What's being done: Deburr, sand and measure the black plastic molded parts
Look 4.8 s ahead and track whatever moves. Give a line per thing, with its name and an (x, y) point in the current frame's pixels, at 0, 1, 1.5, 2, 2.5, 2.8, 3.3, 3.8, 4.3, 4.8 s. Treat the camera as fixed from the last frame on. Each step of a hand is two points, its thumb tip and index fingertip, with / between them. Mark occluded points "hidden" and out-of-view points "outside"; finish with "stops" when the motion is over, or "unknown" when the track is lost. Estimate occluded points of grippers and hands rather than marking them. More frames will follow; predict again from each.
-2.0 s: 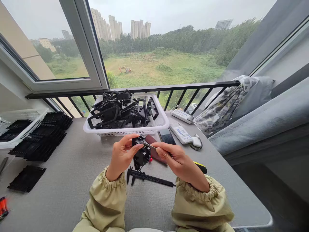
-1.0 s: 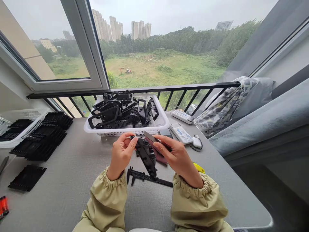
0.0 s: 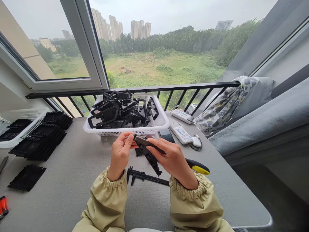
black plastic molded frame part: (147, 152) (143, 143) (142, 133) (144, 133) (144, 133) (143, 133) (140, 129) stops
left hand: (133, 134)/(134, 135) (130, 134)/(125, 136) (128, 134)/(121, 133) (130, 136)/(125, 135) (130, 137)/(127, 136) (130, 137)/(126, 137) (127, 134)/(118, 134) (121, 131)/(119, 129) (135, 139)/(122, 130) (134, 141)/(125, 131)
right hand: (149, 145)/(145, 140) (152, 143)/(148, 138) (150, 146)/(146, 143) (147, 147)/(145, 147) (147, 148)/(144, 147) (148, 148)/(145, 147) (149, 146)/(146, 146) (151, 144)/(147, 143) (148, 147)/(145, 148) (148, 147)/(147, 150)

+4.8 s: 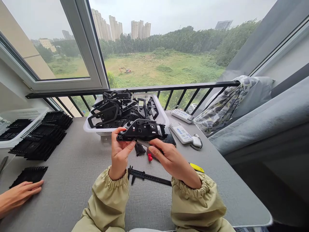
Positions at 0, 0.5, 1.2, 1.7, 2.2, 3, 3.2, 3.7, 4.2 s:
black plastic molded frame part: (142, 130) (142, 129) (135, 126) (134, 128) (133, 128) (122, 134) (119, 135) (123, 137) (121, 134)
metal file with black and yellow handle: (149, 146) (148, 146) (153, 138) (160, 135) (159, 136) (153, 143) (153, 145) (151, 148) (151, 150)
left hand: (135, 140)/(125, 130) (134, 139)/(123, 130) (127, 135)/(114, 131) (124, 137)/(115, 126) (136, 137)/(132, 128) (135, 138)/(137, 128) (133, 137)/(136, 129) (139, 141)/(138, 136) (134, 138)/(137, 131)
right hand: (149, 146)/(148, 150) (148, 147)/(147, 150) (155, 141)/(152, 132) (161, 138)/(158, 130) (161, 140)/(156, 135) (153, 146)/(147, 140) (154, 148)/(148, 143) (151, 149)/(145, 145) (153, 151)/(147, 146)

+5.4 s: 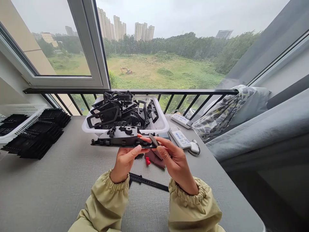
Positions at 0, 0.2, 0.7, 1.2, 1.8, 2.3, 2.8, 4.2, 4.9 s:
black plastic molded frame part: (123, 137) (122, 135) (118, 139) (117, 137) (118, 134) (117, 139) (116, 142) (127, 136) (118, 130)
metal file with black and yellow handle: (156, 143) (156, 144) (151, 151) (150, 152) (149, 148) (152, 143) (149, 147) (149, 149) (150, 144)
left hand: (141, 146)/(140, 135) (137, 143)/(139, 136) (139, 147)/(146, 140) (138, 146)/(145, 140) (140, 143)/(140, 138) (135, 139)/(137, 133) (137, 143)/(139, 134) (134, 143)/(137, 132) (130, 135)/(128, 131)
right hand: (157, 147)/(150, 139) (158, 147)/(152, 138) (151, 153)/(149, 155) (151, 154)/(149, 155) (151, 150)/(145, 140) (151, 146)/(148, 143) (150, 149)/(146, 146) (151, 152)/(143, 139) (148, 147)/(144, 144)

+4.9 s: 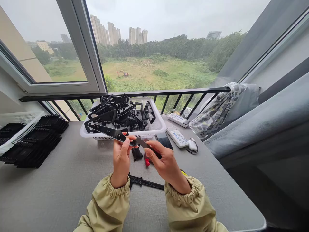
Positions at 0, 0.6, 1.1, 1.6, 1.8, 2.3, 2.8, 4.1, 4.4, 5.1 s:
black plastic molded frame part: (115, 133) (112, 131) (119, 134) (127, 128) (135, 128) (132, 125) (121, 123) (120, 121) (131, 122) (136, 123)
left hand: (127, 137)/(125, 134) (129, 138)/(126, 134) (134, 144)/(129, 134) (136, 142)/(130, 129) (134, 139)/(130, 130) (137, 140)/(133, 137) (132, 141)/(131, 135) (133, 142)/(132, 135) (135, 141)/(132, 138) (138, 142)/(133, 138)
right hand: (145, 148)/(142, 146) (146, 150)/(142, 146) (147, 148)/(142, 143) (151, 147)/(144, 139) (151, 145)/(145, 138) (146, 146)/(140, 138) (148, 147)/(139, 147) (149, 149)/(140, 148) (154, 146)/(145, 135) (148, 149)/(139, 139)

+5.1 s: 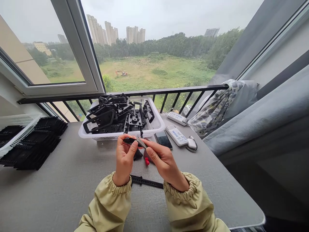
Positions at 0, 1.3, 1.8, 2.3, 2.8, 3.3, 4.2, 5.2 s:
black plastic molded frame part: (134, 123) (128, 123) (143, 128) (143, 128) (143, 131) (144, 132) (145, 133) (145, 135)
left hand: (136, 142)/(131, 138) (133, 141)/(126, 138) (127, 140)/(127, 135) (137, 144)/(127, 142) (131, 141)/(127, 140) (132, 141)/(128, 140) (134, 142)/(124, 140) (128, 138)/(126, 139)

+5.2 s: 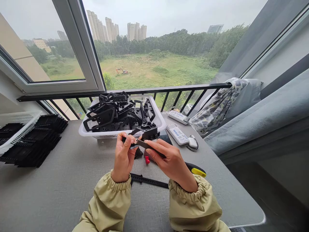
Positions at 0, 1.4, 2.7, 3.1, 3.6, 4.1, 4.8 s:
black plastic molded frame part: (146, 133) (149, 127) (138, 121) (139, 121) (143, 129) (143, 127) (141, 130)
metal file with black and yellow handle: (149, 148) (152, 143) (149, 146) (149, 149) (153, 140) (155, 139) (156, 138)
left hand: (129, 136)/(127, 138) (131, 150)/(125, 137) (139, 148)/(126, 138) (139, 147)/(127, 138) (125, 139)/(116, 130) (124, 137)/(118, 136) (124, 138)/(116, 136)
right hand: (148, 149)/(142, 141) (152, 147)/(149, 142) (148, 149)/(143, 144) (148, 150)/(142, 145) (154, 144)/(149, 138) (156, 142)/(151, 135) (158, 142)/(153, 135)

